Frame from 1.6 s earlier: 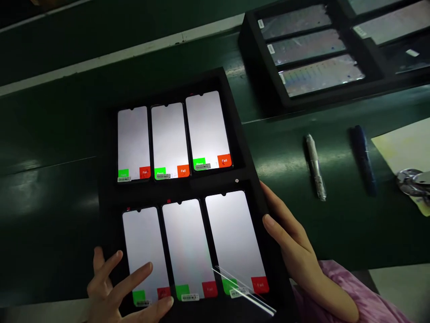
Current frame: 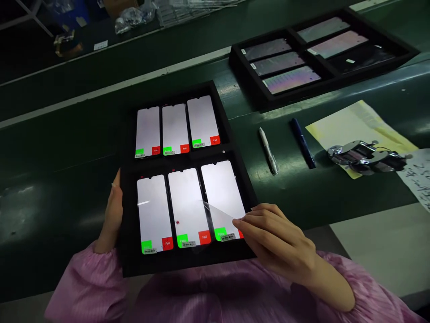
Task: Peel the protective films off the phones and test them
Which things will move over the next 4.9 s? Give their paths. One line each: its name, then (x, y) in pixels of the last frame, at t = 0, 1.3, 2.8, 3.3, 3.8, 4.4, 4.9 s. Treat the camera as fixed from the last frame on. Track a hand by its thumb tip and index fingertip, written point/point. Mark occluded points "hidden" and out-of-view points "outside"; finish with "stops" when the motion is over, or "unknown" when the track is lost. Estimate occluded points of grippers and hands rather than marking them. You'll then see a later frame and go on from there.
clear protective film with barcode label: (223, 214) (224, 160) (221, 202) stops
clear protective film with barcode label: (189, 208) (189, 208) (178, 275) (185, 213) (182, 158) (179, 167) (184, 217)
clear protective film with barcode label: (155, 214) (155, 214) (155, 214) (155, 214) (155, 214) (155, 214) (137, 244)
right hand: (247, 227)/(234, 225) (237, 151)/(242, 153) unknown

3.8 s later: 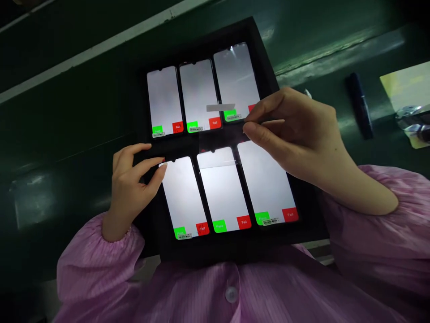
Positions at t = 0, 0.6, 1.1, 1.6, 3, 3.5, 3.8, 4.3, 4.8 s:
black foam tray of six phones: (212, 141) (212, 141) (212, 141) (212, 141) (212, 141) (212, 141) (207, 140) (218, 171) (218, 171)
clear protective film with barcode label: (220, 135) (219, 147) (226, 207) (226, 207) (226, 207) (226, 207) (226, 207) (226, 207) hidden
clear protective film with barcode label: (185, 198) (185, 198) (171, 232) (180, 203) (181, 170) (183, 197) (183, 197) (183, 197) hidden
left hand: (164, 164)/(164, 160) (165, 282)/(179, 284) (108, 246)/(126, 242) (144, 164)/(156, 159) (159, 242)/(172, 229) (166, 261)/(167, 239) (132, 198)/(133, 175) (165, 142)/(160, 129) (186, 97)/(185, 91)
right hand: (241, 129)/(251, 129) (245, 148)/(254, 147) (214, 266)/(202, 261) (183, 185)/(183, 193) (189, 190)/(185, 174) (279, 265)/(261, 233) (335, 165)/(293, 147) (292, 114)/(276, 103) (228, 71)/(226, 87)

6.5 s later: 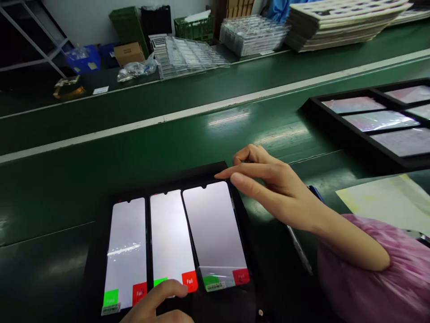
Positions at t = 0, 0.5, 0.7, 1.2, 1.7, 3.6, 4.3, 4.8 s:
clear protective film with barcode label: (215, 237) (215, 237) (215, 237) (197, 261) (201, 193) (189, 258) stops
clear protective film with barcode label: (173, 240) (173, 240) (173, 240) (173, 240) (173, 240) (154, 266) (167, 191) (164, 212)
right hand: (230, 175)/(216, 181) (219, 192)/(217, 182) (217, 176)/(212, 182) (257, 321)/outside (212, 177)/(211, 179) (191, 307)/(184, 317) (173, 181)/(173, 182) (166, 211)/(165, 215)

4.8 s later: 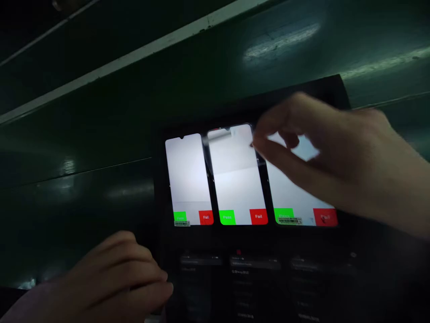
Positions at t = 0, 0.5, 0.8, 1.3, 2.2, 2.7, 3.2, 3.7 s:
clear protective film with barcode label: (232, 153) (235, 170) stops
clear protective film with barcode label: (189, 179) (159, 213) (179, 193) (168, 130) (178, 126) (182, 147) (180, 151) (182, 195)
right hand: (264, 144)/(257, 150) (218, 255)/(198, 238) (205, 237)/(212, 236) (177, 118)/(183, 120) (183, 130)/(198, 127) (196, 147)/(202, 144) (194, 157)/(202, 152) (208, 203)/(200, 208)

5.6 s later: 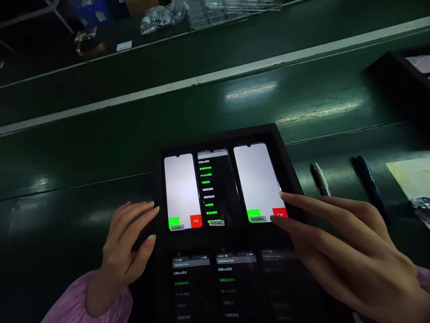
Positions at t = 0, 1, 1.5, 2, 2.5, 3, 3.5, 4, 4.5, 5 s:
left hand: (148, 230)/(158, 208) (173, 305)/(176, 286) (170, 322)/(166, 302) (178, 321)/(174, 298) outside/(174, 293) outside/(182, 305) outside (158, 205)/(163, 182) (144, 261)/(154, 231) (204, 277)/(206, 241)
right hand: (291, 225)/(271, 218) outside/(293, 303) outside outside outside/(300, 295) outside outside/(245, 299) (228, 204)/(229, 180) (251, 237)/(249, 219) outside/(261, 322)

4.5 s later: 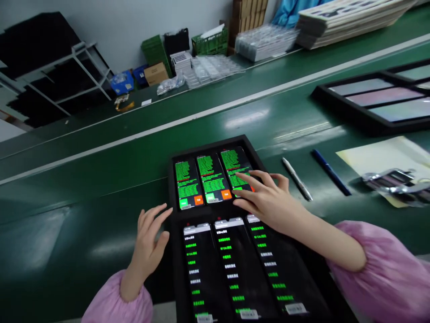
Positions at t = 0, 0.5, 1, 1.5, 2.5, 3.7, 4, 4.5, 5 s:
left hand: (165, 228)/(171, 209) (207, 235)/(207, 213) outside/(201, 289) (181, 277)/(186, 252) (198, 307)/(194, 277) (199, 307)/(191, 279) (199, 305)/(191, 277) (197, 321)/(191, 287) outside/(200, 300)
right hand: (234, 199)/(236, 196) (262, 296)/(249, 261) outside/(255, 287) (308, 293)/(287, 263) (316, 301)/(297, 278) (267, 305)/(255, 274) (257, 315)/(251, 289) (258, 312)/(250, 289) (258, 312)/(251, 290)

